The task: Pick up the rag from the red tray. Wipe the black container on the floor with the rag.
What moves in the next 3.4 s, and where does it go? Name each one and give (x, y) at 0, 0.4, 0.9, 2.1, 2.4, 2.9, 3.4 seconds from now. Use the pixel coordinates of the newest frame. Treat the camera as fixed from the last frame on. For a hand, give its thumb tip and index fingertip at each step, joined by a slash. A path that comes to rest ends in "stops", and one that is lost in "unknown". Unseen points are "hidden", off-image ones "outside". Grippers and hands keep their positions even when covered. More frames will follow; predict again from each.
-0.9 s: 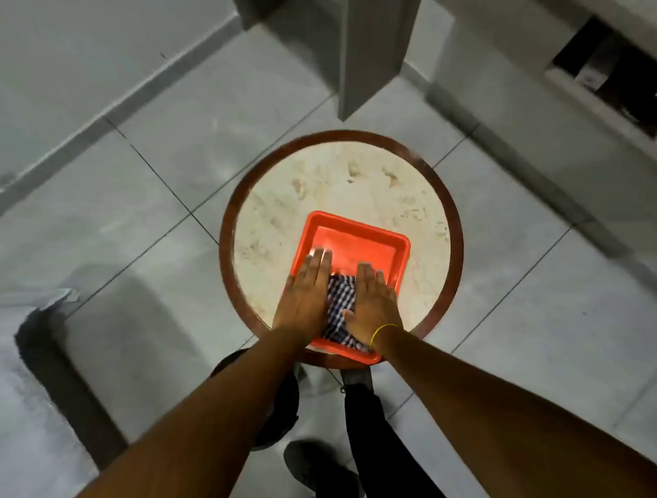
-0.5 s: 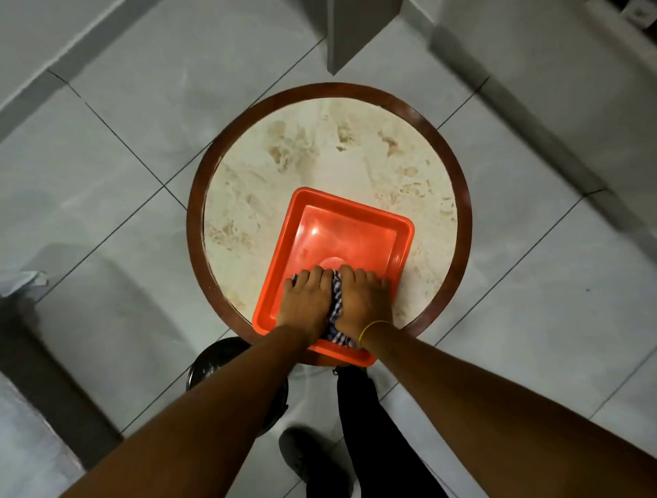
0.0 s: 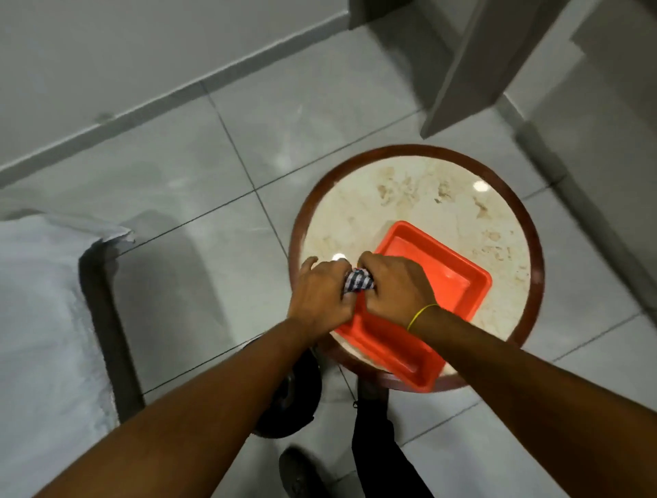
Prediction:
black and white checkered rag: (357, 280) (222, 331) (242, 383) (299, 387) (290, 405) (289, 405) (269, 403)
left hand: (348, 294)/(345, 280) (209, 343)/(210, 329) (261, 408)/(247, 391) (236, 422)/(241, 423) (233, 420)/(240, 423) (231, 416)/(240, 421) (229, 413)/(241, 417)
right hand: (370, 294)/(367, 280) (243, 328)/(224, 321) (259, 401)/(244, 372) (279, 374)/(307, 366) (280, 393)/(320, 388) (310, 424)/(287, 441) (274, 427)/(248, 424)

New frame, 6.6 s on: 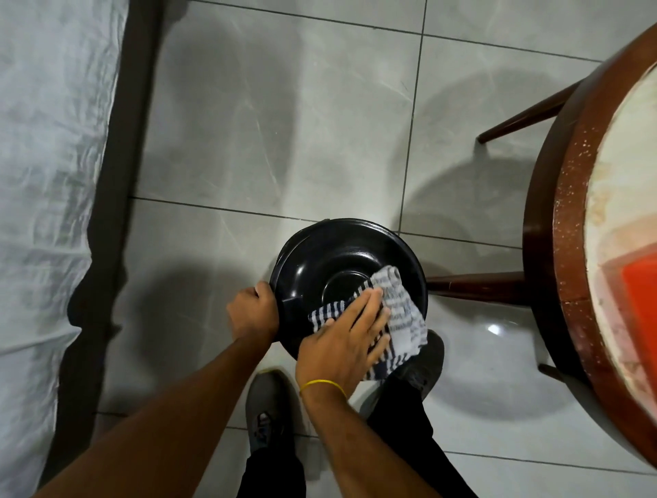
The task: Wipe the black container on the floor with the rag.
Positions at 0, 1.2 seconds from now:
black and white checkered rag: (376, 322) (387, 294)
left hand: (261, 285)/(260, 311) (354, 290)/(362, 270)
right hand: (328, 324)/(373, 293) (418, 295)/(417, 277)

